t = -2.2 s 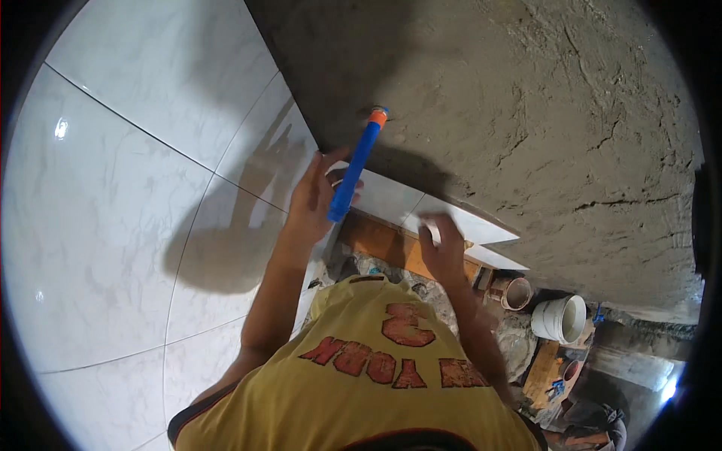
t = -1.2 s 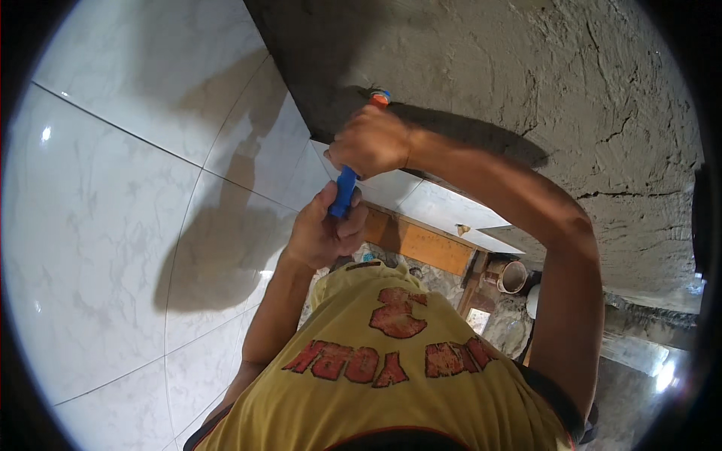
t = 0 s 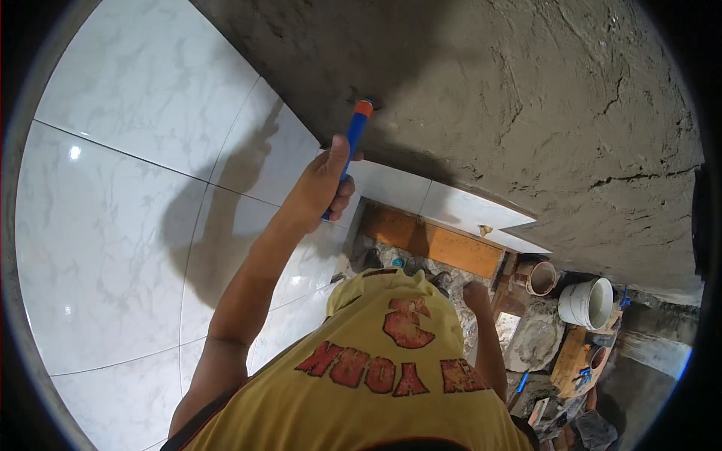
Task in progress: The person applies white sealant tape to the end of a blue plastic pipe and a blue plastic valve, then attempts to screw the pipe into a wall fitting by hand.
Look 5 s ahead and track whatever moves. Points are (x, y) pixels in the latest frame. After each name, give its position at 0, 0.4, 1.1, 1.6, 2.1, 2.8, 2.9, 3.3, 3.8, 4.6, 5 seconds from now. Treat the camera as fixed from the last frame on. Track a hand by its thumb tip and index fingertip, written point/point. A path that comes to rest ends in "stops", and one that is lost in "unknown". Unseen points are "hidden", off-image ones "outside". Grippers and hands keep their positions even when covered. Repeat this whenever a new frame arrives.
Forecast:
blue plastic pipe: (350, 147) (346, 151) (341, 168) (349, 153) (352, 152) (353, 150) (352, 150) (344, 157) (340, 146) (327, 149) (346, 152)
short blue plastic pipe fitting: (329, 206) (326, 205) (328, 201) (310, 225) (329, 214) (461, 267) (464, 275) (468, 272) (472, 263) (435, 242) (405, 219)
left hand: (337, 132)/(360, 158) (321, 153)/(351, 175) (322, 171)/(337, 201) (311, 228)/(324, 211) (337, 225)/(329, 208) (339, 126)/(353, 119) (347, 125)/(359, 125) (359, 123)/(360, 147) (333, 122)/(359, 124) (340, 130)/(348, 145) (339, 126)/(347, 138)
right hand: (465, 284)/(463, 284) (378, 160)/(371, 161) (340, 110)/(344, 114) (345, 107)/(351, 109) (375, 156)/(362, 154) (464, 248)/(458, 245) (469, 258)/(463, 255) (474, 259)/(468, 256) (477, 248)/(471, 245) (436, 220)/(426, 224) (367, 135)/(353, 150)

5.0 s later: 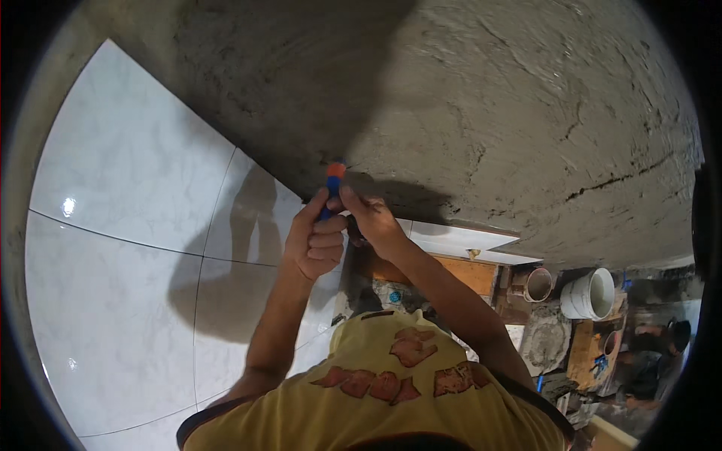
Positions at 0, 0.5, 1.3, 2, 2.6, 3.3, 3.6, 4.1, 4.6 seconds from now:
blue plastic pipe: (328, 210) (314, 199) (328, 202) (323, 206) (323, 190) (325, 205) stops
short blue plastic pipe fitting: (393, 262) (332, 229) (355, 215) (348, 207) (343, 200) (342, 207) (342, 210) hidden hidden
left hand: (319, 186)/(327, 199) (331, 185)/(325, 205) (331, 183)/(340, 212) (320, 183)/(328, 203) (334, 179)/(329, 209) (326, 172)/(330, 203) (327, 172)/(334, 214) (318, 179)/(330, 200) (327, 172)/(330, 206)
right hand: (346, 191)/(334, 206) (327, 189)/(310, 197) (340, 165)/(327, 180) (331, 165)/(329, 183) (343, 160)/(322, 168) (334, 160)/(330, 185) (334, 164)/(323, 185) (328, 160)/(327, 184) (332, 161)/(331, 187)

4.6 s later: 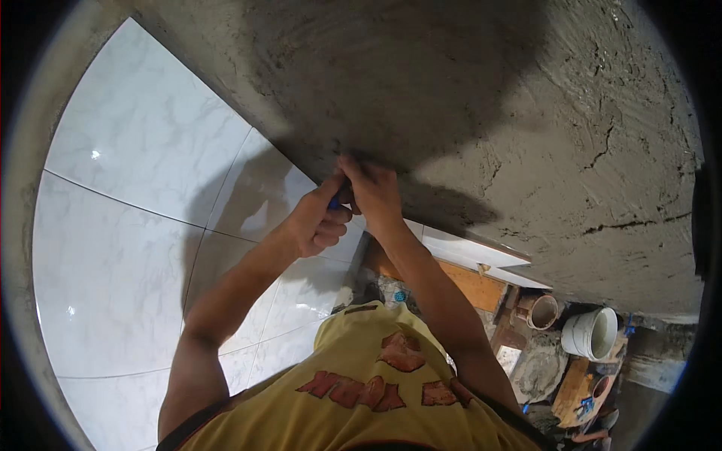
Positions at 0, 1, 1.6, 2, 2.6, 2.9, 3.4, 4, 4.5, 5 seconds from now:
short blue plastic pipe fitting: hidden hidden hidden hidden (378, 208) hidden hidden hidden (359, 203) (362, 200)
left hand: (339, 164)/(338, 199) (328, 165)/(337, 185) (337, 164)/(335, 201) (334, 163)/(334, 202) (332, 168)/(341, 184) (335, 169)/(338, 188) (336, 165)/(335, 201) (333, 161)/(330, 200) (338, 167)/(349, 200) (344, 171)/(340, 199)
right hand: (346, 154)/(342, 180) (349, 153)/(346, 174) (340, 156)/(337, 176) (346, 156)/(338, 177) (355, 153)/(352, 168) (341, 153)/(349, 179) (344, 156)/(340, 181) (340, 156)/(335, 178) (345, 151)/(339, 167) (347, 150)/(343, 166)

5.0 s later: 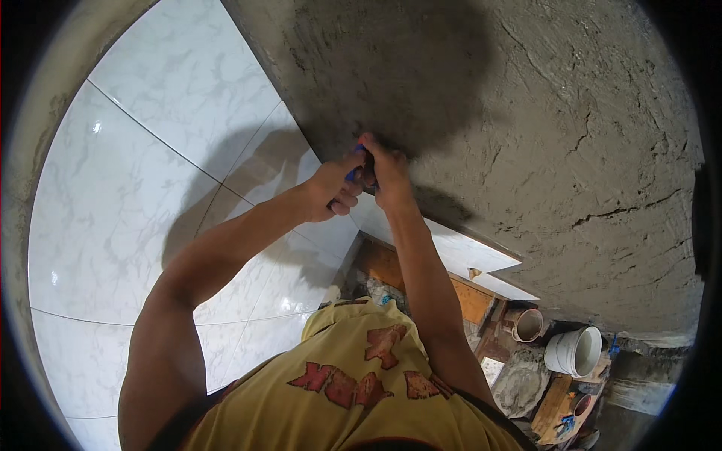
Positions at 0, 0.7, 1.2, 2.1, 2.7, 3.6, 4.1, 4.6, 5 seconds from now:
blue plastic pipe: (350, 177) (351, 174) (352, 173) (327, 185) (389, 267) (367, 173) (334, 175) (354, 173) (351, 163)
short blue plastic pipe fitting: (373, 180) (376, 178) (375, 184) (378, 169) hidden hidden hidden (422, 354) (428, 343)
left hand: (361, 150)/(354, 175) (364, 148)/(355, 172) (363, 158)/(355, 177) (341, 178)/(336, 204) (386, 259)/(403, 262) (374, 179)/(373, 131) (355, 162)/(360, 155) (362, 154)/(369, 153) (360, 144)/(365, 146)
right hand: (367, 133)/(360, 147) (367, 131)/(361, 147) (369, 130)/(362, 143) (371, 130)/(362, 141) (388, 284)/(391, 274) (434, 348)/(428, 351) (437, 339)/(433, 343) (428, 334)/(424, 329) (416, 355)/(444, 303)

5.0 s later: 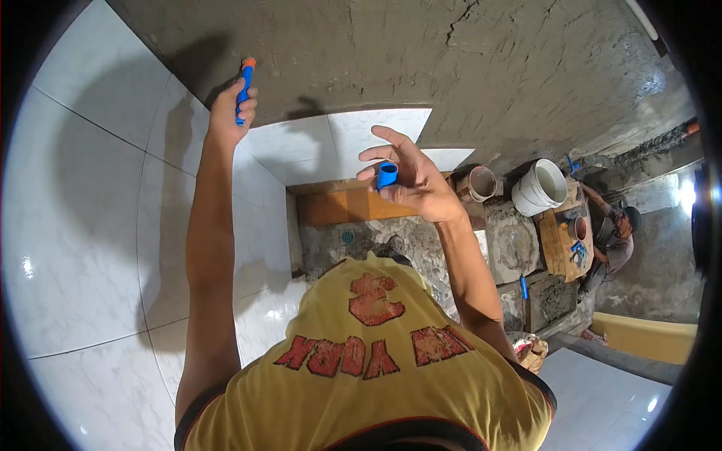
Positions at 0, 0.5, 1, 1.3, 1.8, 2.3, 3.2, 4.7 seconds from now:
blue plastic pipe: (243, 96) (277, 146) (293, 215) (278, 215) (322, 252) (315, 268) (404, 227) (436, 259)
short blue plastic pipe fitting: (387, 175) (372, 154) (300, 178) (290, 201) (321, 224) (314, 239) (303, 240) (238, 84)
left hand: (244, 76)/(248, 78) (271, 129)/(283, 120) (279, 197)/(297, 188) (282, 204)/(296, 203) (309, 210)/(330, 225) (301, 230)/(320, 245) (290, 235)/(308, 238) (233, 84)/(233, 79)
right hand: (385, 194)/(375, 131) (379, 151)/(370, 131) (309, 165)/(303, 174) (298, 191)/(298, 193) (319, 201)/(326, 213) (312, 223)/(320, 236) (393, 217)/(395, 220) (426, 243)/(426, 248)

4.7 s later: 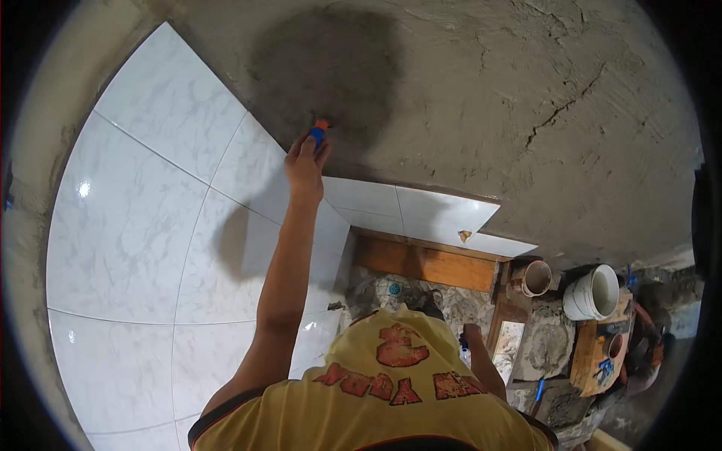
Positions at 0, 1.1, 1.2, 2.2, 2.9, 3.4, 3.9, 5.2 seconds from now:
blue plastic pipe: (464, 341) (473, 310) (472, 307) (432, 253) (427, 360) (488, 418) (508, 429) hidden
short blue plastic pipe fitting: (316, 136) (308, 141) (308, 142) (385, 246) (431, 329) (504, 395) (520, 418) (537, 435)
left hand: (310, 137)/(312, 129) (300, 138)/(307, 132) (300, 139)/(307, 133) (385, 238)/(393, 234) (449, 329)/(434, 329) (530, 385)/(524, 385) (548, 400)/(552, 397) (533, 442)/(543, 427)
right hand: (460, 323)/(459, 328) (461, 297)/(461, 300) (459, 294)/(459, 295) (445, 256)/(465, 263) (424, 380)/(431, 375) (485, 428)/(494, 415) (503, 430)/(508, 421) (554, 443)/(544, 442)

